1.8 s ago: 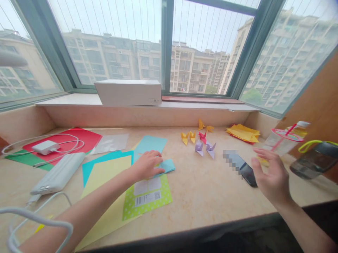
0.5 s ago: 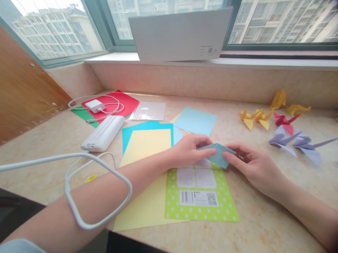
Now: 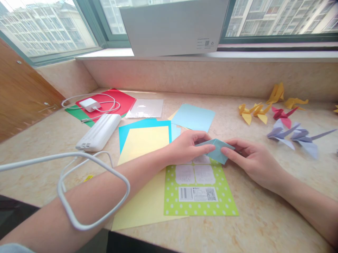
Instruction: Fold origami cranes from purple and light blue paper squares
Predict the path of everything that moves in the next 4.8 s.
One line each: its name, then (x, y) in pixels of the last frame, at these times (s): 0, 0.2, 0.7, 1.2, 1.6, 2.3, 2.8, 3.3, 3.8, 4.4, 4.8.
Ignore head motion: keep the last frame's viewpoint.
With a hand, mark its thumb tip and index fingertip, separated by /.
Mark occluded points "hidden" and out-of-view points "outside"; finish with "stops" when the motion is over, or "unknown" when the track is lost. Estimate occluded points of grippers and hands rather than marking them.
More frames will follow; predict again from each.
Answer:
left hand: (218, 148)/(216, 149) (217, 148)/(215, 149) (216, 146)/(214, 149) (213, 141)/(214, 142) (213, 141)/(214, 140) (214, 142)/(215, 142) stops
right hand: (222, 151)/(215, 146) (223, 150)/(215, 146) (222, 149)/(215, 147) (224, 148)/(216, 144) stops

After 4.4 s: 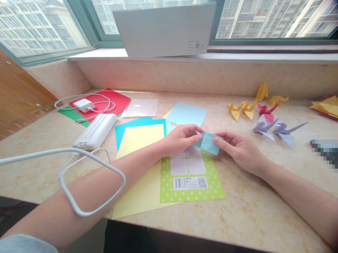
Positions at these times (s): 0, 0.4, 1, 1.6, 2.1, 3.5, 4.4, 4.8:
left hand: (204, 138)/(207, 138) (205, 137)/(206, 138) (208, 145)/(206, 139) (208, 141)/(205, 129) (208, 142)/(204, 126) (206, 141)/(206, 132) (206, 142)/(206, 135) (206, 142)/(206, 135)
right hand: (214, 141)/(208, 138) (214, 140)/(209, 139) (217, 137)/(214, 137) (216, 139)/(214, 133) (217, 139)/(211, 138) (215, 141)/(208, 143) stops

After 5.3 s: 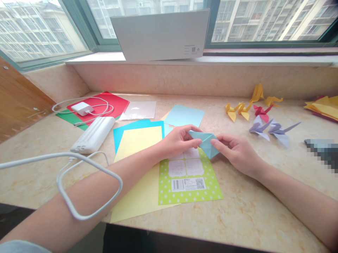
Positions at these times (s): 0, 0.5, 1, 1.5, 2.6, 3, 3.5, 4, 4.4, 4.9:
folded light blue origami paper: (206, 143) (206, 143) (206, 143) (206, 143) (206, 143) (206, 143) (206, 143) (206, 143) (206, 144) (212, 150)
left hand: (203, 143)/(203, 137) (204, 143)/(203, 136) (204, 143)/(203, 136) (204, 143)/(203, 137) (204, 144)/(203, 137) (204, 144)/(203, 137) (204, 144)/(203, 137) (204, 144)/(203, 137) (205, 146)/(204, 136) (206, 143)/(204, 153)

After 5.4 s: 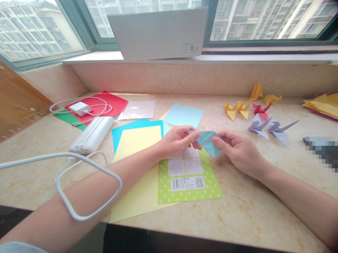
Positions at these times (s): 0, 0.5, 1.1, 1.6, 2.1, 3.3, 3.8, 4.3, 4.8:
left hand: (202, 135)/(201, 143) (206, 145)/(204, 148) (207, 148)/(205, 151) (205, 144)/(203, 147) (205, 144)/(204, 147) (205, 144)/(204, 147) (205, 145)/(207, 146) stops

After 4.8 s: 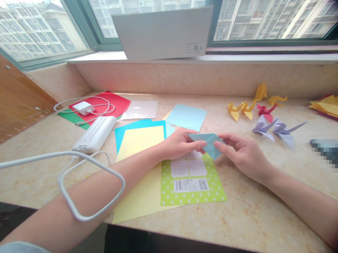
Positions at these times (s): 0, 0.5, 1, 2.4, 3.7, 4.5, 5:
left hand: (209, 145)/(210, 146) (209, 146)/(210, 147) (209, 146)/(209, 147) (206, 143)/(204, 149) stops

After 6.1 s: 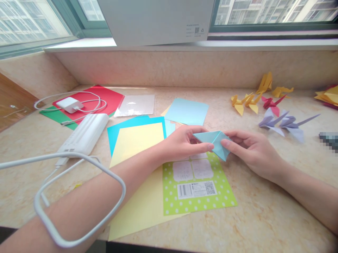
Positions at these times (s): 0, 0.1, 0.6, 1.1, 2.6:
folded light blue origami paper: (216, 143) (217, 140) (216, 137) (218, 137) (215, 133)
left hand: (216, 148)/(215, 143) (217, 150)/(217, 134) (216, 141)/(211, 120) (216, 140)/(211, 128) (211, 142)/(212, 126)
right hand: (222, 144)/(215, 137) (223, 141)/(215, 135) (225, 138)/(214, 130) (229, 137)/(218, 122) (225, 143)/(223, 125)

